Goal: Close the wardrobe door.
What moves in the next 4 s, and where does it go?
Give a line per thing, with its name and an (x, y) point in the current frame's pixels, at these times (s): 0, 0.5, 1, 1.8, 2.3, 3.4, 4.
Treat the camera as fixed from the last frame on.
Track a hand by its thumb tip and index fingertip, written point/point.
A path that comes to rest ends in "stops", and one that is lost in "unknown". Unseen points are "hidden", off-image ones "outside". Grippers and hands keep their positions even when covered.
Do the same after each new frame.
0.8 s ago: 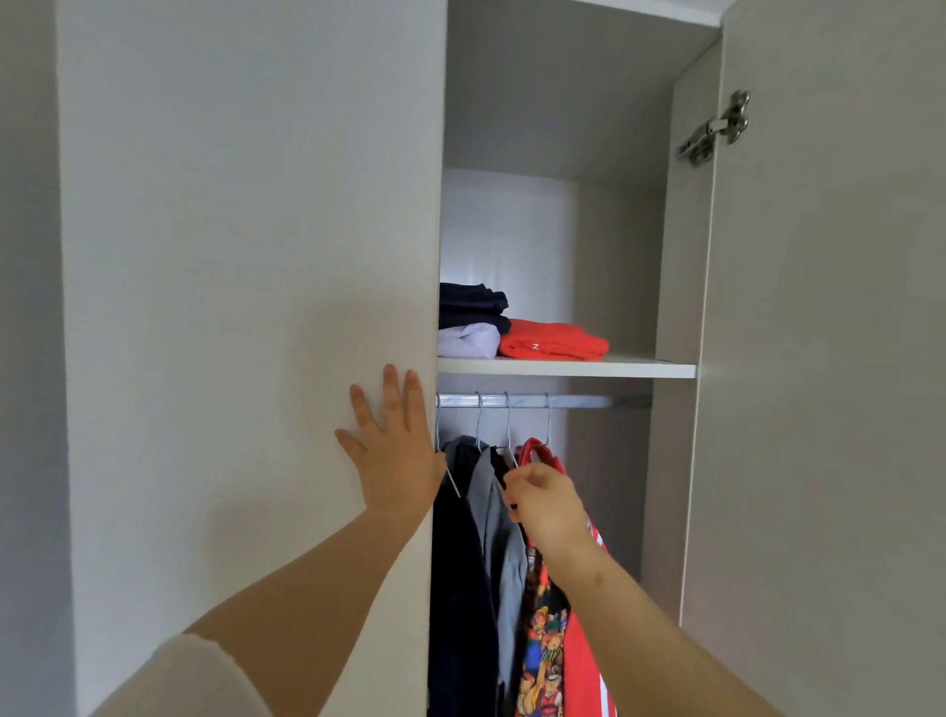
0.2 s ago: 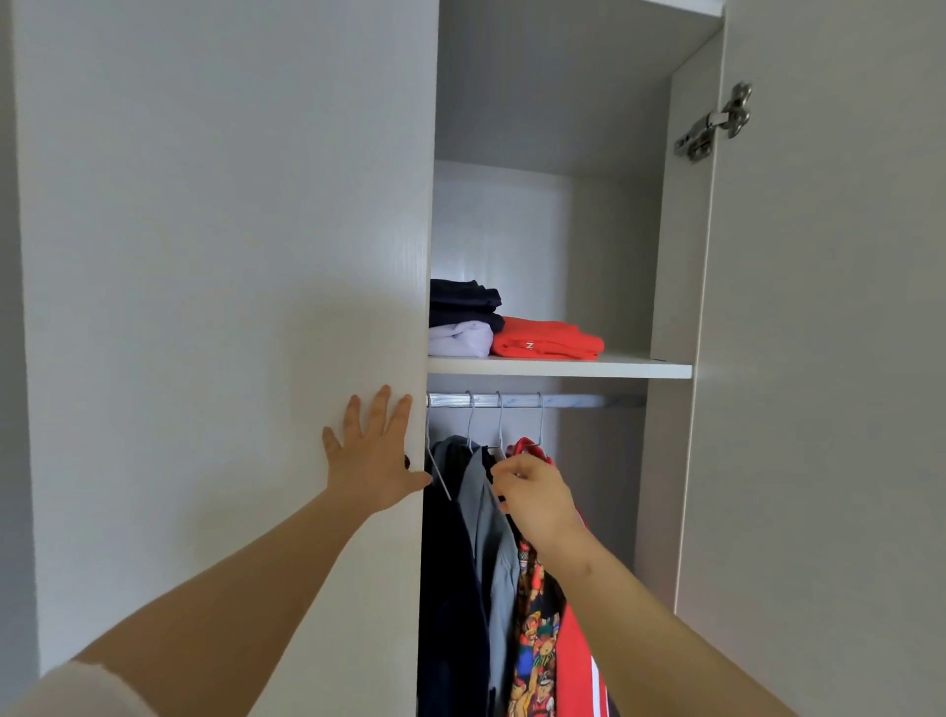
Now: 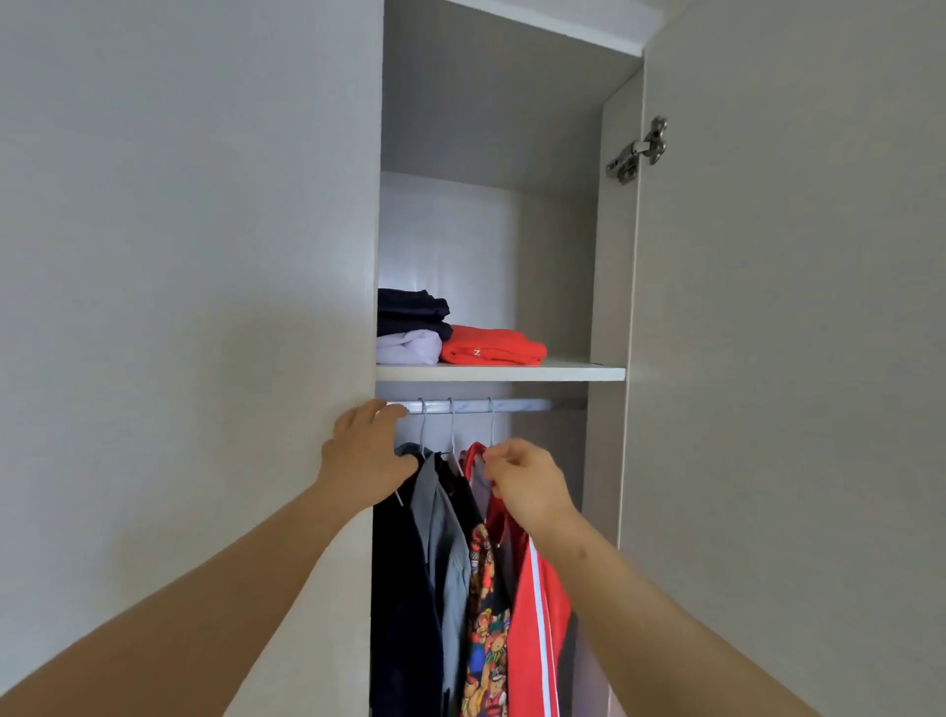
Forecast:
white wardrobe door: (783, 384) (783, 384) (789, 390) (630, 398) (554, 376) (547, 387) (543, 385)
left hand: (410, 451)/(399, 401) (680, 439)/(678, 400) (828, 491)/(832, 451) (538, 460)/(539, 411) (378, 491)/(349, 407) (331, 512)/(323, 416) (325, 507)/(319, 415)
right hand: (492, 457)/(479, 462) (839, 447)/(806, 422) outside (688, 537)/(670, 526) (470, 516)/(454, 523) (402, 458)/(396, 468) (395, 464)/(386, 466)

